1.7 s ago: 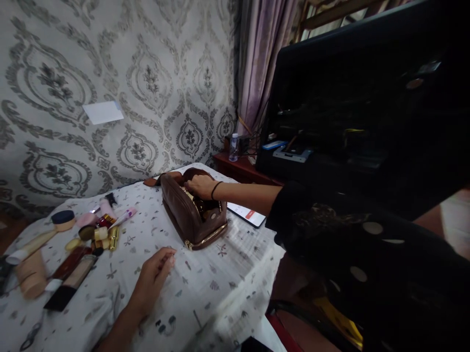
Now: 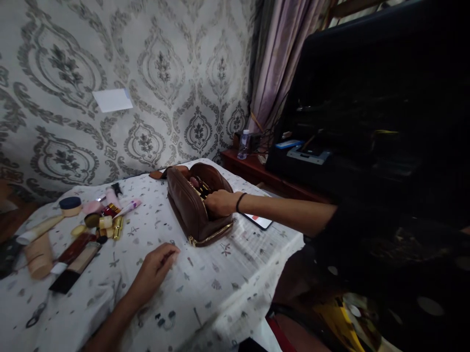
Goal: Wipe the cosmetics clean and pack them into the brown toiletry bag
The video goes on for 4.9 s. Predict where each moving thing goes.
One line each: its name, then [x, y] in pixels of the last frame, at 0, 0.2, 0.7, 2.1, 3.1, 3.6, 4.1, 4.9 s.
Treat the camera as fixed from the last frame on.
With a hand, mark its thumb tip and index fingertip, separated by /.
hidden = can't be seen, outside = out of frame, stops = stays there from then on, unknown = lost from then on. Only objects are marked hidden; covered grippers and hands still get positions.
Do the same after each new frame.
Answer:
beige foundation bottle with black cap: [77, 266] [77, 266] [77, 266] hidden [108, 269] [133, 252] [134, 271] [136, 272]
white wipe: [105, 295] [105, 295] [105, 295] [105, 295] [105, 295] [109, 281] [118, 259] [118, 266]
left hand: [177, 253]/[180, 257] [177, 254]/[180, 258] [177, 254]/[181, 258] [85, 239]/[91, 235] [92, 280]/[97, 269] [113, 290]/[114, 265] [113, 274]/[114, 263] [113, 277]/[117, 273]
right hand: [211, 212]/[206, 209] [212, 214]/[204, 207] [222, 206]/[223, 211] [127, 269]/[123, 269] [134, 272]/[123, 255] [135, 268]/[139, 258] [135, 279]/[139, 266] [136, 279]/[136, 266]

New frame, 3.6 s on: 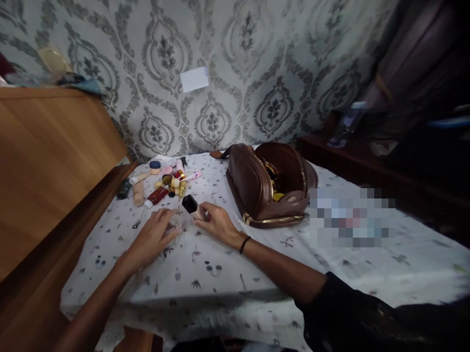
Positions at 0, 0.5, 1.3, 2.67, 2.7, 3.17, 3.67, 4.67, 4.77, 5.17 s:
beige foundation bottle with black cap: [195, 208] [193, 223] [195, 225] [196, 209] [196, 208] [201, 208] [209, 199] [215, 196] [216, 197] [208, 213]
white wipe: [175, 224] [182, 211] [181, 217] [174, 199] [175, 199] [183, 197] [219, 215] [218, 208] [224, 217] [196, 198]
left hand: [179, 229]/[180, 213] [181, 217]/[181, 210] [179, 221]/[181, 220] [179, 197]/[180, 200] [179, 196]/[180, 200] [188, 193]/[190, 197] [214, 220]/[222, 215] [213, 216]/[224, 206] [217, 224]/[231, 215] [194, 199]/[198, 195]
right hand: [194, 221]/[198, 216] [193, 230]/[196, 222] [193, 230]/[194, 222] [196, 209]/[198, 220] [196, 208]/[197, 220] [202, 198]/[196, 211] [217, 189]/[209, 203] [213, 193]/[211, 199] [214, 192]/[215, 200] [208, 196]/[203, 210]

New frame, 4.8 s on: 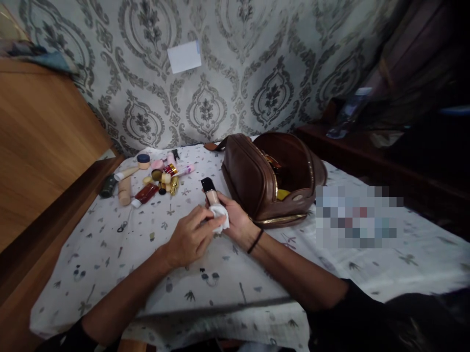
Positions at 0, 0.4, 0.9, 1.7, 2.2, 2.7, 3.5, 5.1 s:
beige foundation bottle with black cap: [211, 196] [203, 215] [201, 225] [204, 217] [211, 201] [211, 199] [210, 196] [232, 191]
white wipe: [220, 216] [188, 197] [185, 203] [191, 203] [219, 213] [197, 205] [201, 221] [190, 236]
left hand: [212, 228]/[228, 217] [185, 199]/[190, 194] [187, 200]/[189, 199] [192, 204]/[195, 196] [216, 226]/[228, 210] [197, 204]/[199, 190] [207, 213]/[205, 197] [205, 212]/[207, 226]
right hand: [209, 189]/[210, 199] [202, 195]/[197, 210] [191, 208]/[190, 224] [199, 199]/[196, 206] [209, 190]/[212, 201] unknown

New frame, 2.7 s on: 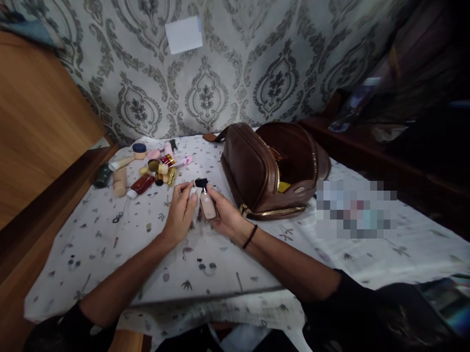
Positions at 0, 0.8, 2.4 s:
beige foundation bottle with black cap: [209, 190] [209, 187] [234, 180]
white wipe: [195, 196] [199, 211] [188, 227]
left hand: [195, 195]/[198, 181] [206, 204]/[203, 187] [204, 203]/[205, 217]

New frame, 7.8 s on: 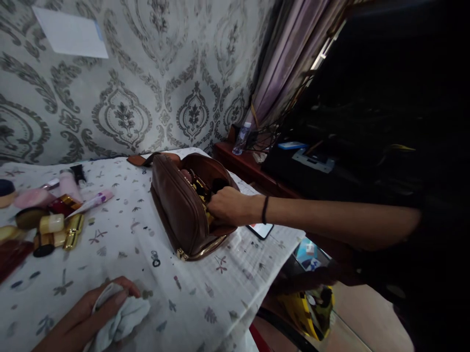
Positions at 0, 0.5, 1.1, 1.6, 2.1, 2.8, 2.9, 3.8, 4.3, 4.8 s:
dark red tube with white cap: [13, 258] [13, 258] [13, 258] [13, 251] [13, 245] [76, 287] [79, 285] [84, 280] [101, 267] [97, 272]
white wipe: hidden [121, 316] [114, 308] outside outside outside [16, 312] [31, 277] [62, 278] [61, 281]
right hand: [212, 221]/[216, 214] [221, 196]/[229, 201] [169, 253]/[197, 260] unknown

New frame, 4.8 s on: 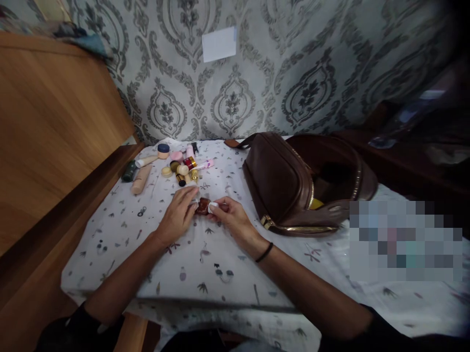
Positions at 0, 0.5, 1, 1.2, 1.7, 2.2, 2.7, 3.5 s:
dark red tube with white cap: [204, 206] [200, 206] [198, 207] [197, 207] [199, 207] [207, 204] [197, 217] [199, 219]
white wipe: [194, 197] [193, 197] [187, 201] [184, 204] [186, 199] [203, 212] [190, 203] [192, 207]
left hand: [195, 203]/[201, 190] [193, 201]/[198, 196] [190, 197]/[191, 203] [186, 193]/[182, 204] [189, 197]/[187, 206] [208, 214]/[207, 206] [197, 200]/[191, 207] [199, 204]/[191, 215]
right hand: [207, 205]/[214, 206] [207, 213]/[203, 206] [208, 212]/[204, 205] [209, 210]/[205, 204] [208, 207]/[208, 202] [207, 217]/[204, 197] [203, 221]/[203, 214] [198, 225]/[200, 219]

